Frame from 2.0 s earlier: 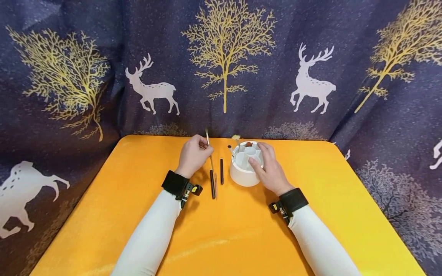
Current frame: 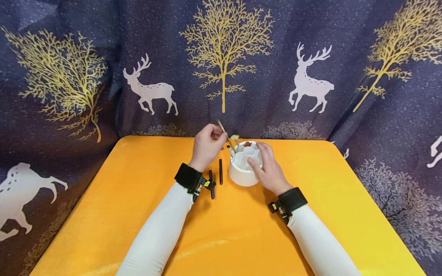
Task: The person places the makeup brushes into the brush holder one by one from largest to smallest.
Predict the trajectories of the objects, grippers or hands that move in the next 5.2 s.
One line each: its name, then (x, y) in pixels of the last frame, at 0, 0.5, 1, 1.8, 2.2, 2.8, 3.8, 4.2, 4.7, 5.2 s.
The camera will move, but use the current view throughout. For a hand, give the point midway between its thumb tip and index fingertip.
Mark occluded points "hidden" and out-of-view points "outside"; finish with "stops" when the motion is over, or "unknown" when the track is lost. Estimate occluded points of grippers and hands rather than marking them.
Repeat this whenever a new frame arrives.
slim cream-handled makeup brush: (227, 137) (232, 148) (232, 152) stops
left hand: (223, 133) (229, 132) (220, 134) (211, 146) (210, 153) (207, 168) (208, 180) stops

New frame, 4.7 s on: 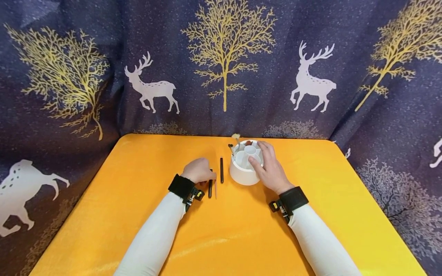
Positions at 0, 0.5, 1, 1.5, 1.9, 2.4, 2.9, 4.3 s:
thicker black makeup brush: (210, 183) (208, 183) (208, 183) (207, 183) (208, 183) (208, 183) (208, 183) (213, 156)
left hand: (209, 179) (209, 179) (209, 179) (209, 179) (209, 179) (209, 179) (209, 179) (211, 150)

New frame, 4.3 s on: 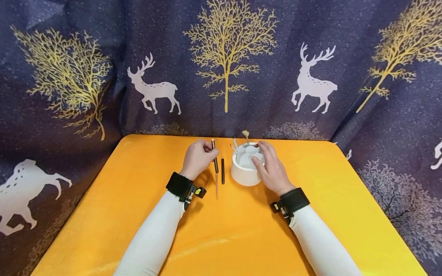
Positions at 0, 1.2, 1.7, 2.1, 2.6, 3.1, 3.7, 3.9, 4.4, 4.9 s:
thicker black makeup brush: (215, 156) (225, 146) (230, 145) (232, 145) (233, 147) (235, 152) stops
left hand: (212, 150) (222, 141) (226, 140) (228, 141) (230, 143) (227, 139) (219, 142) (218, 144) (216, 150) (219, 157)

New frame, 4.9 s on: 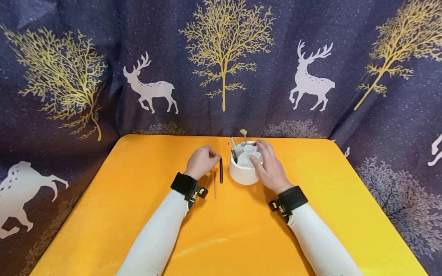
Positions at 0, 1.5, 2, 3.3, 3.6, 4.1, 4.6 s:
shorter black makeup brush: (221, 170) (221, 170) (221, 170) (217, 166) (217, 161) (215, 152) (216, 147)
left hand: (217, 157) (220, 168) (220, 169) (217, 167) (216, 161) (215, 150) (215, 145)

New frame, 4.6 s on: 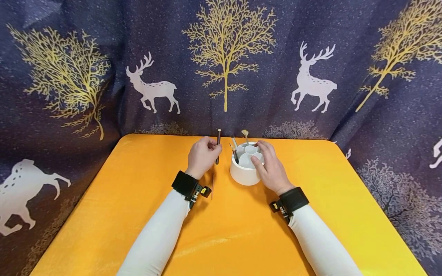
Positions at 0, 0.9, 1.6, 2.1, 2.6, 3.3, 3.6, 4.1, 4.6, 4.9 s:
shorter black makeup brush: (218, 147) (224, 142) (229, 143) (231, 145) (232, 148) (237, 154) stops
left hand: (217, 145) (223, 141) (227, 143) (230, 145) (231, 147) (232, 146) (226, 142) (219, 143) (217, 148) (217, 155)

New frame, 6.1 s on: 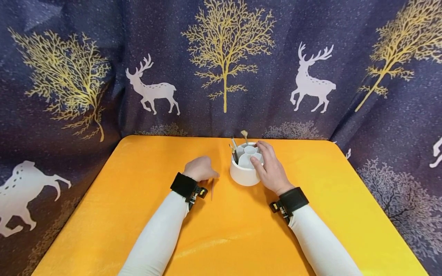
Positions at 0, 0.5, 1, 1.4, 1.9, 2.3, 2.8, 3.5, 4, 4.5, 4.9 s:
thin pink makeup brush: (212, 186) (212, 186) (212, 187) (212, 187) (211, 186) (211, 185) (213, 181) (216, 171) (218, 161) (220, 156) (221, 152)
left hand: (212, 178) (212, 181) (212, 181) (212, 181) (213, 181) (213, 180) (214, 174) (215, 164) (218, 154) (220, 149) (220, 146)

